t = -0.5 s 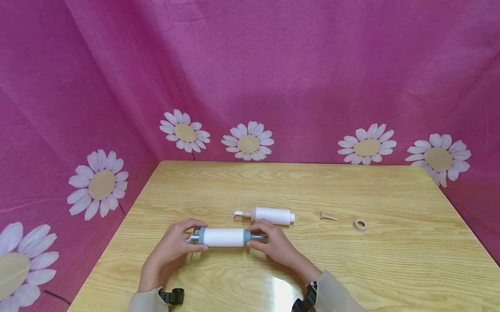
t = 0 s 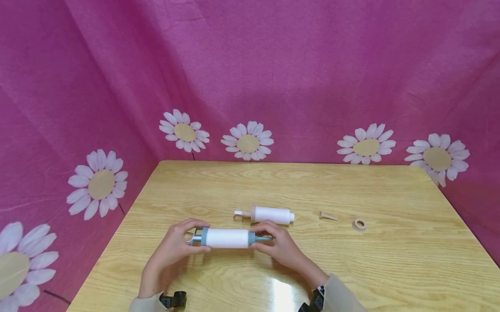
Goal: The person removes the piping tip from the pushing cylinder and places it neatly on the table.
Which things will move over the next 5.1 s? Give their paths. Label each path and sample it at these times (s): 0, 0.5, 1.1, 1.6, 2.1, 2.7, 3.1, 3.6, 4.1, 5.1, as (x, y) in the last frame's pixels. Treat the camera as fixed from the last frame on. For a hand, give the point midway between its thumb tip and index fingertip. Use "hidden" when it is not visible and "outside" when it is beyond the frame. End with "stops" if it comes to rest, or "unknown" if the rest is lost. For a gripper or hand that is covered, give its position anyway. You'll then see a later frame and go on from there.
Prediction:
white piping cylinder with blue plunger cap: (226, 237) (244, 240) (271, 241) (283, 239) (285, 236) (284, 236) stops
slender blue piping tip: (263, 238) (282, 240) (310, 243) (324, 241) stops
blue screw ring: (252, 238) (270, 240) (298, 242) (312, 240) (312, 237) (312, 236) (312, 236) stops
left hand: (216, 233) (233, 236) (256, 236) (269, 235) (269, 232) (270, 231) (270, 231) stops
right hand: (254, 235) (272, 237) (298, 239) (311, 236) (312, 230) stops

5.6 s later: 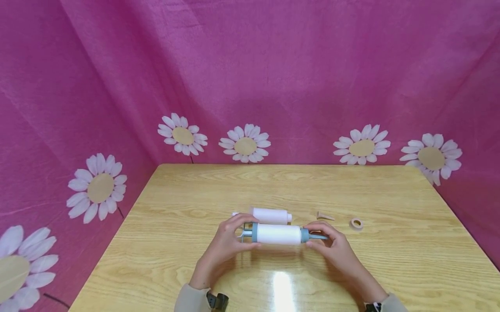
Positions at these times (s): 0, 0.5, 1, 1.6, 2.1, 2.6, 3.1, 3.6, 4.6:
white piping cylinder with blue plunger cap: (277, 234) (277, 234) (277, 235) (275, 234) (273, 234) (272, 238) (270, 240) (268, 241) (266, 242)

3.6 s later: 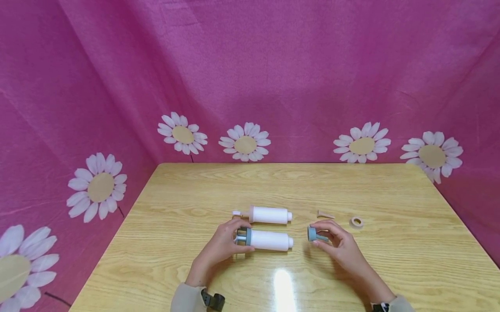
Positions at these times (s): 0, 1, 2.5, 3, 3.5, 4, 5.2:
slender blue piping tip: (321, 237) (320, 239) (305, 239) (305, 239) (304, 235) (302, 236) (299, 239)
blue screw ring: (312, 233) (311, 235) (296, 235) (296, 234) (293, 232) (292, 232) (295, 238)
left hand: (257, 235) (256, 234) (292, 231) (297, 232) (294, 230) (293, 230) (294, 235)
right hand: (312, 231) (312, 232) (298, 231) (298, 231) (310, 227) (307, 234) (304, 234)

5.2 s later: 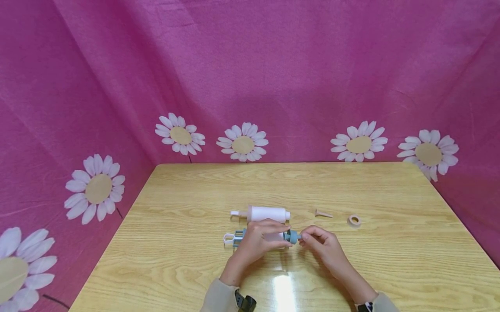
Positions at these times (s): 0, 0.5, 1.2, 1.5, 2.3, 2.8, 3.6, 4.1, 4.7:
slender blue piping tip: (298, 237) (290, 234) (285, 233) (282, 233) (289, 233) (298, 235) (316, 237) stops
blue screw ring: (293, 237) (293, 234) (294, 233) (297, 233) (311, 234) (327, 235) (350, 239) (359, 241) (367, 240)
left hand: (292, 233) (291, 231) (287, 232) (284, 231) (290, 231) (300, 233) (317, 236) stops
right hand: (302, 232) (293, 230) (294, 231) (296, 230) (311, 231) (327, 232) (350, 235) (358, 236) (366, 236)

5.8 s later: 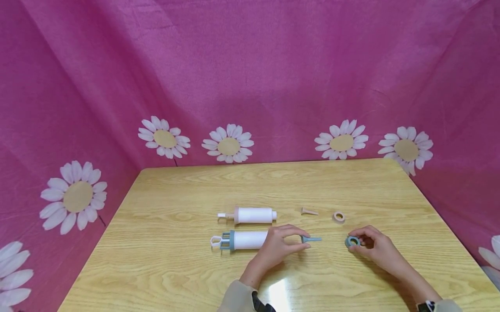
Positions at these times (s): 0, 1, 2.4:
left hand: (311, 237) (321, 245) (315, 244)

